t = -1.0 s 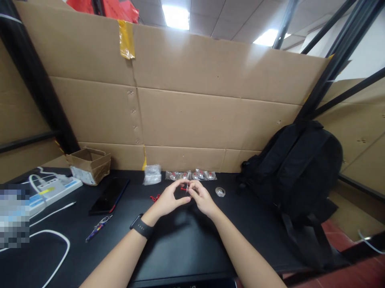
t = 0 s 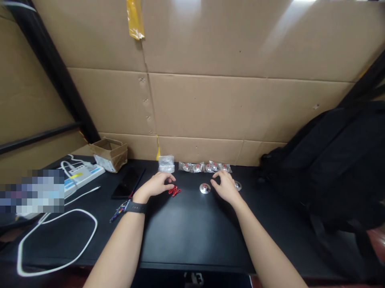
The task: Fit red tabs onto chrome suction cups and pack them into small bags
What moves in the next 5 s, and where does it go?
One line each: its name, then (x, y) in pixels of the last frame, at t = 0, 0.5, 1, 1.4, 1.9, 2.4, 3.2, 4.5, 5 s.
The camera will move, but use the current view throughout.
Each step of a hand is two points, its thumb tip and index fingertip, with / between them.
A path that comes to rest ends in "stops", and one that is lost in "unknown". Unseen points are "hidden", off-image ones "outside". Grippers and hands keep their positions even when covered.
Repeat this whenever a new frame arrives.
chrome suction cup: (238, 186) (235, 184) (224, 179) (203, 180) (203, 179) (199, 178) (202, 179) (199, 186) (196, 186)
red tab: hidden (182, 193) (194, 179) (199, 182) (198, 181) (197, 180) hidden (202, 186) (193, 184)
left hand: (174, 186)/(176, 182) (181, 193)/(181, 193) (194, 181)/(196, 181) (202, 181)/(202, 181) (201, 182)/(202, 182) (198, 182)/(199, 183) (198, 182)/(200, 184) (202, 187)/(206, 189) (193, 184)/(196, 186)
right hand: (216, 180)/(216, 178) (237, 190)/(236, 183) (227, 188)/(225, 178) (203, 189)/(204, 176) (202, 191)/(203, 176) (201, 191)/(200, 178) (203, 185)/(202, 181) (207, 183)/(204, 187) (210, 193)/(203, 189)

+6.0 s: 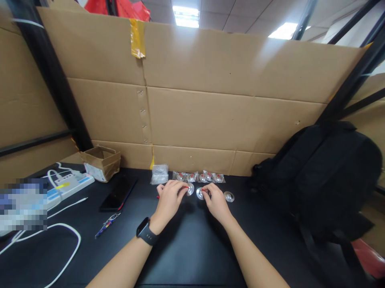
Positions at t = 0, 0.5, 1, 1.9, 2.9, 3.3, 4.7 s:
chrome suction cup: (200, 194) (197, 190) (196, 194) (199, 191) (201, 189) (201, 190) (204, 205)
chrome suction cup: (189, 189) (192, 189) (194, 194) (197, 191) (199, 189) (199, 190) (203, 205)
red tab: (187, 189) (189, 189) (191, 192) (193, 193) (196, 191) (196, 191) hidden
small clear plastic bag: hidden hidden hidden hidden (156, 169) (152, 168) (197, 200)
small clear plastic bag: hidden hidden hidden hidden hidden (154, 169) (190, 192)
left hand: (187, 188)/(188, 190) (189, 189)/(190, 190) (191, 193)/(192, 193) (158, 181)/(160, 182) (156, 176)/(156, 174) (156, 176)/(158, 174) (196, 208)/(194, 205)
right hand: (203, 192)/(202, 194) (200, 189)/(201, 190) (197, 192)/(197, 191) (197, 197)/(198, 186) (200, 195)/(200, 183) (200, 195)/(200, 184) (204, 214)/(203, 200)

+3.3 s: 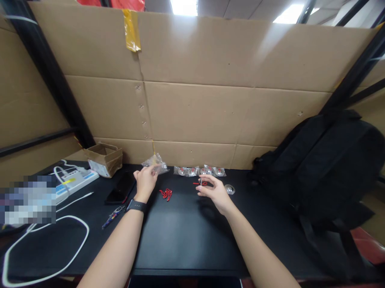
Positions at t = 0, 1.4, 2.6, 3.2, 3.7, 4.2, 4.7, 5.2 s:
chrome suction cup: (201, 182) (205, 197) (197, 197) (196, 193) (195, 189) (192, 188) stops
chrome suction cup: (200, 182) (203, 197) (196, 196) (194, 193) (194, 189) (192, 188) stops
small clear plastic bag: (153, 162) (198, 192) (194, 189) (192, 185) (194, 180) (192, 180) (191, 182) (195, 191)
small clear plastic bag: (155, 164) (191, 185) (195, 201) stops
left hand: (157, 170)/(160, 168) (198, 200)/(195, 197) (192, 189)/(191, 193) (190, 189)/(190, 192) (190, 190)/(191, 191) (185, 191)/(192, 190) (186, 195)/(191, 184) (188, 191)/(193, 186)
right hand: (200, 187)/(200, 176) (205, 205)/(204, 192) (199, 201)/(199, 200) (196, 197)/(194, 196) (195, 193)/(198, 193) (196, 193)/(197, 191) (195, 189)/(196, 183) (202, 187)/(198, 186)

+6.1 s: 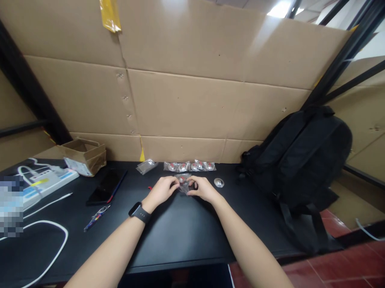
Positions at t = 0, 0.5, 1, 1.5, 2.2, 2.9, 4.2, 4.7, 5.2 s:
chrome suction cup: (183, 181) (183, 181) (184, 182) (182, 185) (184, 186) (187, 181) (178, 167) stops
chrome suction cup: (182, 181) (182, 181) (184, 182) (181, 185) (184, 186) (186, 181) (177, 167) stops
small clear plastic bag: (184, 185) (184, 184) (185, 184) (184, 186) (185, 187) (187, 183) (178, 167) stops
small clear plastic bag: (186, 196) (186, 196) (186, 196) (186, 196) (186, 196) (186, 196) (186, 188) (181, 185) (181, 185)
left hand: (180, 184)/(181, 186) (178, 181)/(179, 184) (180, 182)/(179, 185) (178, 181)/(179, 175) (181, 185)/(185, 182) (182, 179)/(184, 181) (182, 191)/(186, 186) (159, 188)/(161, 187) (162, 183)/(164, 185)
right hand: (188, 196)/(186, 182) (189, 191)/(187, 183) (191, 185)/(189, 182) (190, 184)/(189, 187) (191, 189)/(186, 186) (187, 183)/(186, 179) (208, 173)/(207, 167) (221, 186)/(216, 177) (220, 185)/(217, 176)

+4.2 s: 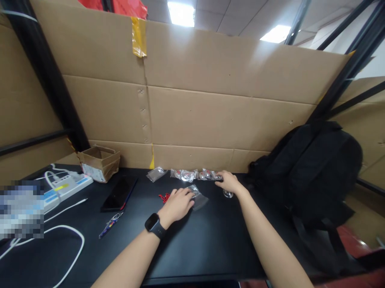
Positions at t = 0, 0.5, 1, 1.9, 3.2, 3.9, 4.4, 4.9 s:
chrome suction cup: (228, 194) (228, 191) (228, 191) (201, 185) (195, 189) (194, 189) (194, 196) (199, 218)
red tab: hidden hidden (170, 197) (196, 186) (192, 189) (196, 191) (197, 194) (201, 214)
left hand: (193, 200)/(196, 195) (169, 196)/(171, 195) (172, 192)/(173, 193) (194, 185)/(191, 182) (195, 190)/(193, 188) (196, 190)/(195, 187) (194, 198)/(198, 196) (205, 216)/(204, 215)
right hand: (216, 183)/(215, 176) (229, 196)/(224, 187) (229, 195)/(225, 186) (202, 194)/(203, 179) (197, 199)/(198, 188) (199, 195)/(195, 190) (200, 196)/(198, 197) (208, 191)/(206, 189)

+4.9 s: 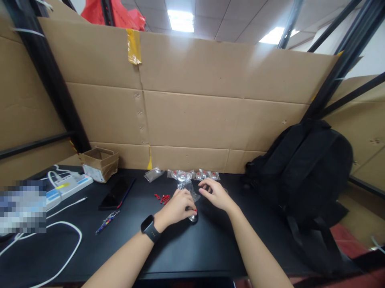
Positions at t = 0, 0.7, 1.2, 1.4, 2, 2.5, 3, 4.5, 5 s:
chrome suction cup: (222, 190) (222, 190) (222, 189) (221, 186) (193, 184) (189, 186) (190, 187) (188, 188) (191, 188)
red tab: hidden hidden (167, 195) (169, 185) (186, 186) (187, 185) (186, 188) hidden (194, 187)
left hand: (198, 214)/(197, 213) (164, 196)/(166, 190) (169, 192)/(168, 193) (171, 185)/(171, 185) (188, 188)/(186, 186) (188, 187)/(188, 186) (189, 190)/(191, 187) (191, 190)/(190, 196) (191, 190)/(193, 182)
right hand: (201, 190)/(200, 188) (220, 194)/(218, 186) (221, 192)/(218, 186) (218, 188)/(217, 180) (195, 191)/(196, 179) (189, 195)/(191, 181) (189, 197)/(190, 183) (194, 190)/(190, 191) (197, 188)/(194, 189)

